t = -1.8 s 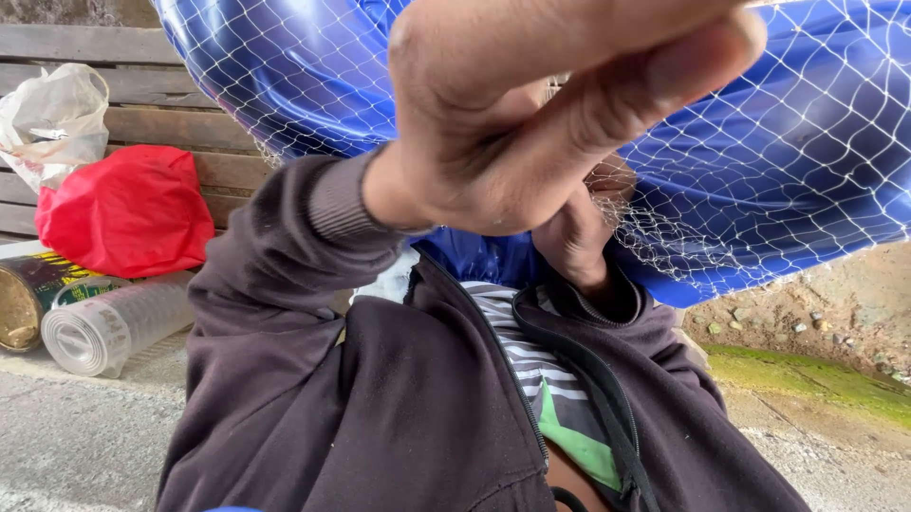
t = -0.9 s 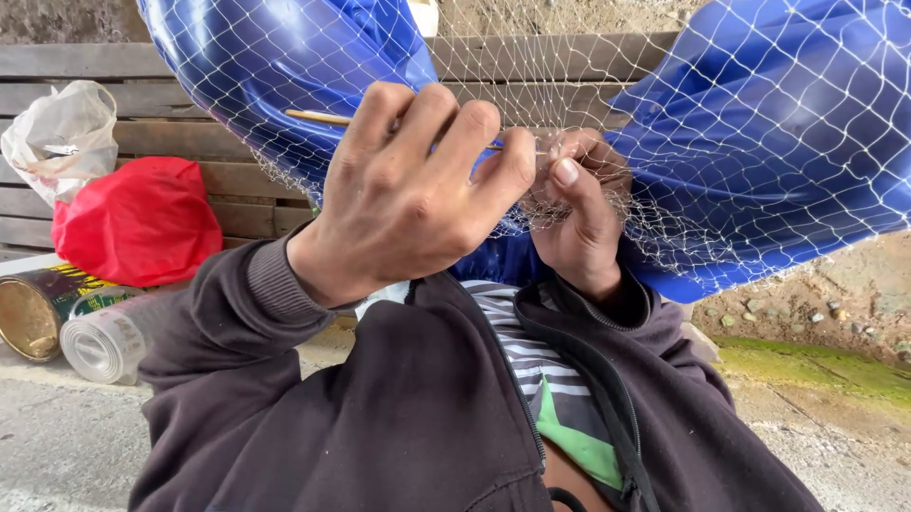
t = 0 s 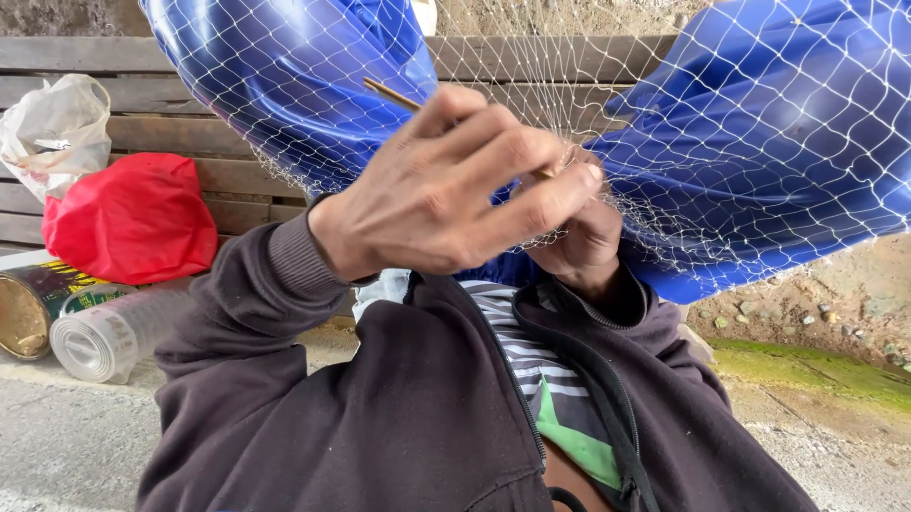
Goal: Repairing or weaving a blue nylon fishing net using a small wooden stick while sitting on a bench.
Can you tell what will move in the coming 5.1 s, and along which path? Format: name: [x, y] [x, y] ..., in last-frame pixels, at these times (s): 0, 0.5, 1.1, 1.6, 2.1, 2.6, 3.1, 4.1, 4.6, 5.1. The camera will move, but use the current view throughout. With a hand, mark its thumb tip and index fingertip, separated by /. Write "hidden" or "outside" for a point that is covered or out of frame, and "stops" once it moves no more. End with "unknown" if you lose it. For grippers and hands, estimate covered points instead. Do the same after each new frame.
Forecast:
wooden netting needle: [463, 131] [502, 264] [445, 166] [458, 164] [414, 232] [456, 254] [435, 240] [423, 140] [448, 130] [468, 168]
nylon fishing net: [569, 117] [559, 117] [555, 129] [555, 130] [546, 143] [536, 148] [540, 148] [566, 126] stops
left hand: [560, 178]/[588, 168] [590, 338]/[619, 337] [491, 161]/[498, 175] [471, 130]/[515, 134] [476, 217]/[467, 240] [511, 250]/[504, 259] [502, 229]/[499, 240] [502, 132]/[515, 153] [502, 131]/[528, 148] [507, 164]/[531, 163]
right hand: [562, 178]/[556, 179] [549, 161]/[553, 164] [550, 184]/[545, 181] [552, 183]/[549, 184] [537, 195]/[547, 196] [538, 200]/[545, 201] [536, 200]/[546, 201] [583, 168]/[581, 172] [585, 168]/[578, 172] [573, 183]/[573, 175]

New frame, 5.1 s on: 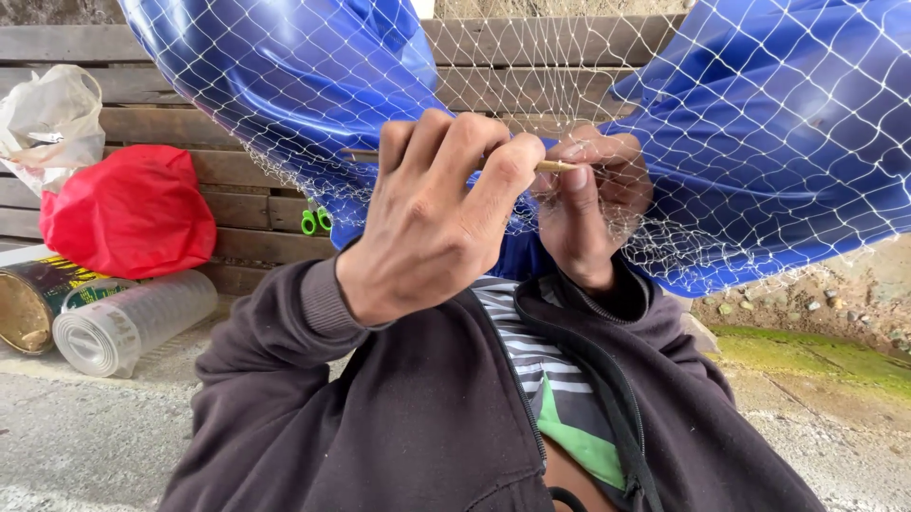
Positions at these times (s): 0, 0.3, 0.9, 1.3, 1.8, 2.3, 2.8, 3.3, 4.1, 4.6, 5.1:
wooden netting needle: [463, 161] [502, 172] [510, 277] [460, 232] [472, 249] [446, 196] [435, 142] [452, 139] [482, 171] [566, 219] [422, 213]
nylon fishing net: [569, 117] [564, 121] [551, 116] [555, 117] [556, 124] [570, 124] [574, 127] [578, 129] [575, 129] [563, 124] [553, 120]
left hand: [503, 156]/[529, 154] [560, 204]/[573, 161] [609, 327]/[634, 335] [513, 215]/[501, 246] [522, 236]/[538, 245] [496, 172]/[530, 159] [485, 125]/[524, 124] [511, 141]/[532, 147] [576, 231]/[572, 169] [599, 293]/[613, 303] [515, 204]/[493, 168]
right hand: [573, 174]/[574, 165] [561, 195]/[548, 185] [548, 163]/[553, 149] [542, 163]/[546, 161] [542, 178]/[551, 181] [598, 172]/[594, 167] [599, 179]/[596, 170] [602, 178]/[599, 170] [601, 193]/[582, 176] [569, 186]/[560, 164] [543, 166]/[544, 158]

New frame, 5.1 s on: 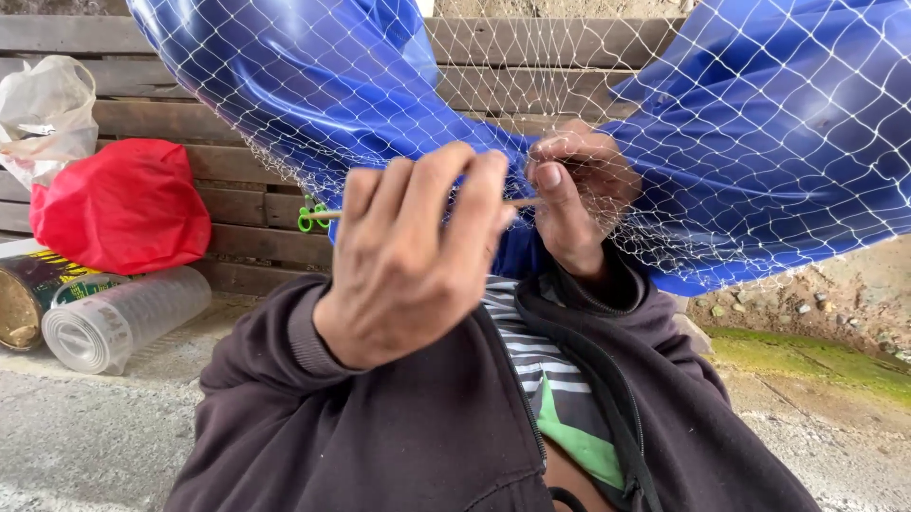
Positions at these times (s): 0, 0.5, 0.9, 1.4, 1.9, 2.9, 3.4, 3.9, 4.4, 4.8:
wooden netting needle: [427, 209] [475, 255] [457, 228] [464, 220] [438, 111] [517, 132] [533, 263] [419, 108] [460, 118] [492, 149]
nylon fishing net: [558, 119] [552, 123] [558, 118] [563, 108] [574, 107] [570, 106] [571, 113] [577, 110] [578, 113] [580, 118]
left hand: [521, 202]/[499, 166] [514, 242]/[531, 245] [531, 238]/[525, 203] [458, 250]/[492, 238] [508, 107]/[528, 114] [610, 186]/[622, 190] [543, 339]/[558, 374] [519, 123]/[527, 139] [544, 154]/[553, 176] [560, 176]/[584, 214]
right hand: [546, 165]/[548, 157] [544, 179]/[549, 177] [569, 171]/[574, 159] [570, 152]/[576, 149] [587, 141]/[587, 152] [569, 159]/[564, 161] [570, 156]/[568, 155] [573, 153]/[569, 153] [571, 157]/[567, 154] [566, 175]/[559, 171]

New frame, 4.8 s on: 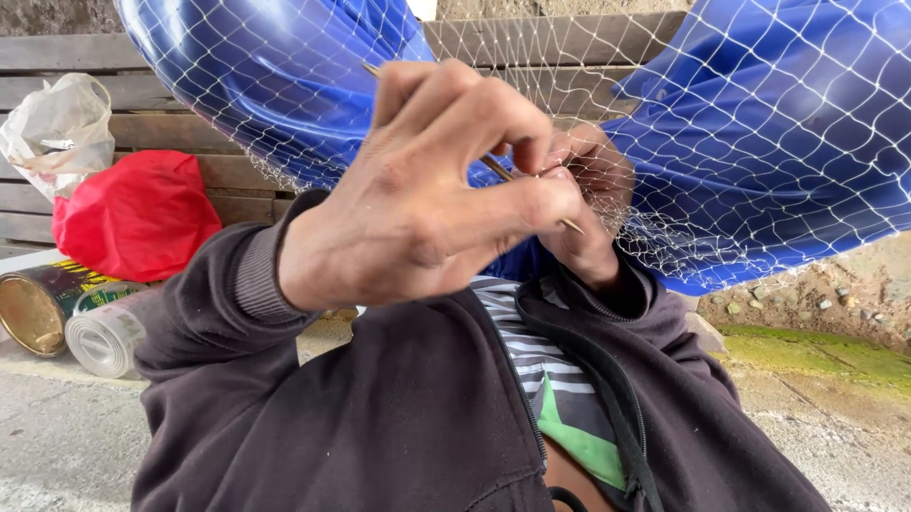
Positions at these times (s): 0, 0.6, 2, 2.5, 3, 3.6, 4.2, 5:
wooden netting needle: [474, 149] hidden hidden [410, 243] [205, 207] [196, 173] [188, 142] [301, 146]
nylon fishing net: [569, 114] [556, 112] [538, 68] [508, 88] [430, 104] [447, 79] [473, 79] [535, 103]
left hand: [543, 173]/[568, 211] [446, 251]/[492, 234] [298, 269]/[337, 240] [399, 255]/[449, 231] [193, 211]/[214, 187] unknown
right hand: [557, 172]/[551, 168] [543, 155]/[545, 158] [592, 123]/[538, 107] [523, 205]/[517, 121] [485, 170]/[487, 171] [494, 95]/[491, 99] [544, 68]/[539, 101] [549, 164]/[550, 165]

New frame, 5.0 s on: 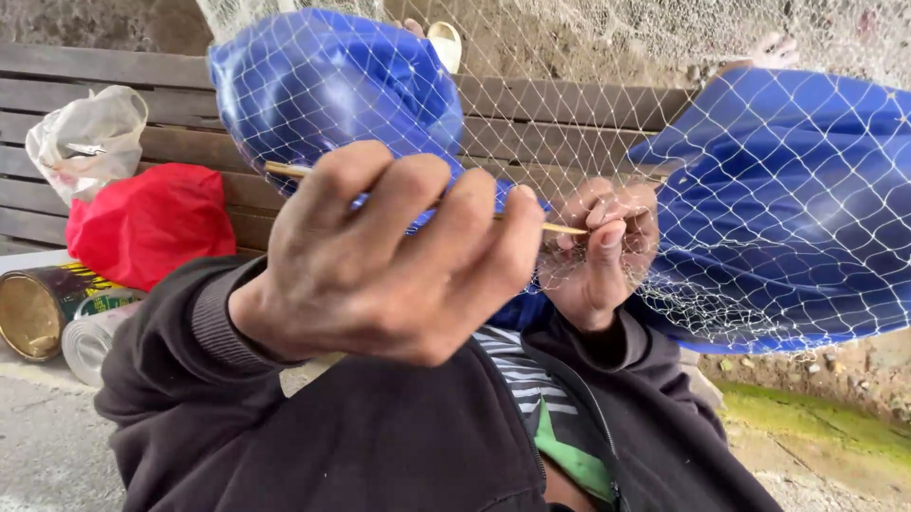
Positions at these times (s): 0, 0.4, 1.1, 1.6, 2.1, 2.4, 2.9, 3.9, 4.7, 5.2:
wooden netting needle: [427, 199] [482, 150] [401, 285] [485, 323] [500, 306] [497, 303] [512, 302] [490, 156] [531, 192] [491, 269]
nylon fishing net: [598, 171] [598, 169] [596, 155] [575, 180] [575, 181] [576, 181] [581, 182] [601, 188] [635, 186] [589, 178]
left hand: [505, 218]/[517, 196] [570, 163]/[552, 177] [541, 285]/[550, 255] [536, 302]/[536, 293] [538, 300]/[550, 281] [534, 305]/[548, 280] [516, 304]/[571, 294] [553, 166]/[526, 192] [601, 229]/[606, 220] [560, 313]/[573, 289]
right hand: [608, 225]/[604, 225] [597, 234]/[589, 228] [603, 191]/[593, 196] [598, 227]/[580, 224] [591, 230]/[587, 227] [569, 228]/[568, 226] [587, 226]/[587, 231] [577, 246]/[581, 239] [563, 241]/[577, 242] [595, 222]/[596, 223]

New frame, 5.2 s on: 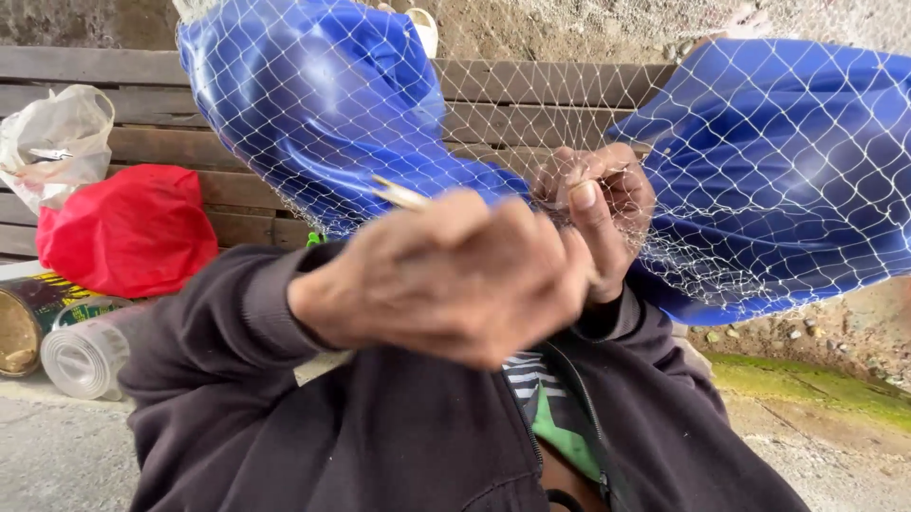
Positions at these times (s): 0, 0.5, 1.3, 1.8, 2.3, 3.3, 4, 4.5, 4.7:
wooden netting needle: [481, 235] [445, 181] [512, 306] [445, 304] [445, 303] [496, 306] [414, 295] [430, 131] [434, 131]
nylon fishing net: [575, 142] [578, 142] [580, 141] [561, 138] [554, 144] [552, 163] [587, 155] [590, 143] [584, 143]
left hand: [554, 275]/[566, 251] [541, 208]/[545, 207] [517, 343]/[530, 346] [467, 318]/[488, 286] [485, 308]/[489, 284] [502, 329]/[515, 303] [448, 311]/[462, 295] [523, 137]/[539, 161] [540, 136]/[542, 158]
right hand: [584, 187]/[585, 189] [579, 190]/[581, 191] [575, 186]/[574, 186] [570, 181]/[567, 178] [560, 188]/[559, 183] [556, 217]/[552, 204] [601, 203]/[601, 199] [594, 200]/[588, 195] [584, 202]/[583, 197]

